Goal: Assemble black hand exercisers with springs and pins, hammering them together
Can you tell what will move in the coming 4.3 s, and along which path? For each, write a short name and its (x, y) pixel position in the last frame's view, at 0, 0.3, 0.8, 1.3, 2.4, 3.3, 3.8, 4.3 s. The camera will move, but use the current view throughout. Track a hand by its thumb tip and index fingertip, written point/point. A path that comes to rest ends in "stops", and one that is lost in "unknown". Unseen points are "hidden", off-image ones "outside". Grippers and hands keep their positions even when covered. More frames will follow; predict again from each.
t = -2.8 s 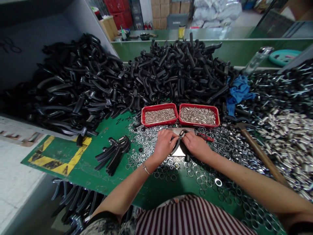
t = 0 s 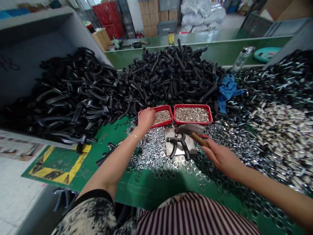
black hand exerciser: (179, 145) (179, 145) (179, 145) (179, 145) (181, 141) (179, 143) (147, 150) (115, 154)
wooden-handled hammer: (205, 146) (200, 145) (207, 155) (211, 153) (214, 138) (198, 141) hidden hidden
left hand: (154, 115)/(154, 116) (151, 117)/(151, 117) (151, 116)/(151, 116) (175, 128)/(175, 130) (180, 133)/(178, 127) (176, 149)/(172, 149) (138, 154)/(136, 153) (107, 164)/(107, 158)
right hand: (202, 148)/(203, 150) (197, 146)/(201, 149) (204, 156)/(203, 162) (206, 153)/(204, 157) (210, 139)/(207, 141) (198, 143)/(200, 146) unknown

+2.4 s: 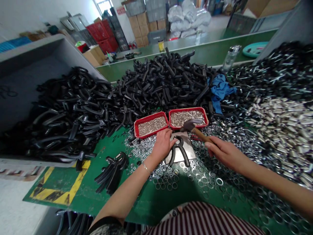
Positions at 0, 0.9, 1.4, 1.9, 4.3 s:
black hand exerciser: (179, 148) (177, 149) (144, 161) (113, 169) (113, 175)
wooden-handled hammer: (209, 142) (195, 146) hidden hidden (239, 157)
left hand: (176, 139)/(174, 133) (175, 156)/(171, 156) (135, 167)/(133, 166) (105, 180)/(106, 173) (122, 120)/(124, 121)
right hand: (206, 143)/(204, 145) (195, 148)/(199, 151) unknown

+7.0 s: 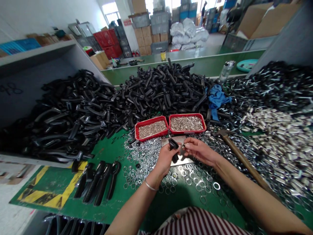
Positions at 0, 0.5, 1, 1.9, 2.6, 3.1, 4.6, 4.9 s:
silver metal spring: (184, 147) (185, 139) (181, 138) (165, 136) (166, 139) (170, 142) (161, 136) (164, 135)
left hand: (181, 146)/(180, 144) (174, 148)/(172, 138) unknown
right hand: (186, 146)/(185, 143) (185, 142)/(183, 138) (182, 140)/(182, 137) (182, 169)/(182, 170) (178, 143)/(177, 142) (179, 145)/(179, 148) (178, 139)/(180, 135) (179, 146)/(179, 142)

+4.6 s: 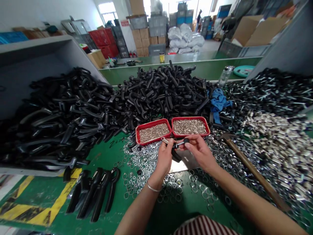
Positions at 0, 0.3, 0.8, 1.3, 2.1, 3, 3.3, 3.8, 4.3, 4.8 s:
wooden-handled hammer: (248, 164) (248, 164) (248, 164) (248, 164) (248, 164) (248, 164) (248, 164) (250, 165) (234, 160) (217, 158)
black exerciser handle with spring housing: (174, 151) (176, 153) (175, 150) (175, 150) (177, 151) (181, 155) stops
silver metal spring: (165, 141) (169, 140) (171, 141) (171, 142) (173, 145) (184, 149) (187, 150) stops
adjusting screw with black knob: (183, 142) (183, 148) (180, 147) (181, 148) (181, 150) (183, 158) (184, 161) stops
left hand: (172, 139)/(174, 141) (176, 139)/(178, 143) (177, 141)/(178, 144) (176, 141)/(177, 144) (179, 145)/(180, 146) (188, 152)/(185, 152) (182, 129)/(182, 130) (183, 124)/(185, 123) (180, 148)/(179, 149) (184, 155)/(182, 149)
right hand: (186, 144)/(187, 140) (186, 151)/(185, 147) (182, 147)/(184, 153) (180, 151)/(183, 155) (183, 151)/(183, 161) (193, 161)/(192, 161) (229, 154)/(223, 154) (234, 151)/(234, 147) (225, 155)/(218, 154) (210, 159)/(202, 153)

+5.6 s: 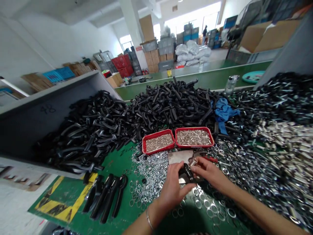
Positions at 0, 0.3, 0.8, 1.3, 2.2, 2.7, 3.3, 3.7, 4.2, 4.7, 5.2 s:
black exerciser handle with spring housing: (185, 172) (191, 170) (190, 167) (192, 174) (193, 178) (192, 181) (184, 176) stops
black hooked exerciser handle: hidden hidden (167, 110) (181, 173) (181, 174) (188, 177) (175, 170) stops
silver metal spring: (193, 163) (197, 167) (191, 165) (185, 163) hidden hidden hidden hidden hidden hidden hidden
left hand: (193, 185)/(184, 162) (166, 129)/(170, 123) (169, 113)/(167, 112) (182, 155)/(184, 159) (181, 157)/(182, 158) (186, 167)/(184, 167) (182, 136)/(182, 137) (182, 136)/(183, 137) (176, 142)/(176, 141) (167, 161)/(168, 159) (175, 163)/(173, 165)
right hand: (192, 166)/(190, 167) (199, 171)/(194, 164) (193, 151)/(189, 156) (191, 156)/(193, 161) (189, 159)/(193, 166) (186, 171)/(187, 173) (189, 138)/(190, 138) (189, 136)/(190, 137) (192, 140)/(192, 141) (185, 155)/(186, 157) (183, 157)/(184, 158)

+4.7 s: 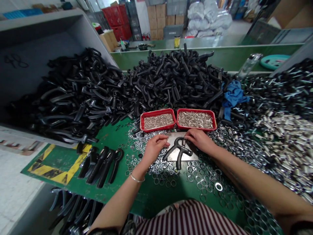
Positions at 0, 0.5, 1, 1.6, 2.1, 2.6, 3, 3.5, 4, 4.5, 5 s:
wooden-handled hammer: (215, 162) (215, 162) (215, 153) (217, 146) (210, 153) (249, 154) stops
black exerciser handle with spring housing: (180, 155) (180, 155) (181, 154) (182, 153) (182, 153) (177, 148) (177, 148) (175, 148) stops
black hooked exerciser handle: (172, 149) (173, 147) (177, 145) (177, 144) (178, 144) (187, 152) stops
red-handled tool: (208, 143) (208, 143) (208, 143) (208, 143) (208, 143) (208, 143) (210, 133) (191, 132) (185, 137) (193, 130) (184, 127)
adjusting screw with black knob: (190, 153) (190, 153) (189, 153) (191, 153) hidden hidden hidden hidden hidden hidden (169, 146)
left hand: (167, 140)/(168, 138) (175, 143)/(173, 144) (181, 144)/(178, 145) (185, 155)/(184, 145) (184, 153)/(178, 137) (180, 151)/(177, 143) (182, 150)/(178, 142) (181, 150)/(176, 143) (181, 151)/(177, 143) (181, 151)/(177, 142) (152, 122)/(153, 123)
right hand: (185, 136)/(186, 138) (183, 138)/(184, 139) (205, 151)/(208, 149) (202, 143)/(198, 140) (199, 151)/(196, 150) (225, 141)/(224, 138) (209, 139)/(211, 138) (187, 133)/(188, 134) (180, 138)/(182, 137) (192, 132)/(193, 135) (182, 125)/(182, 126)

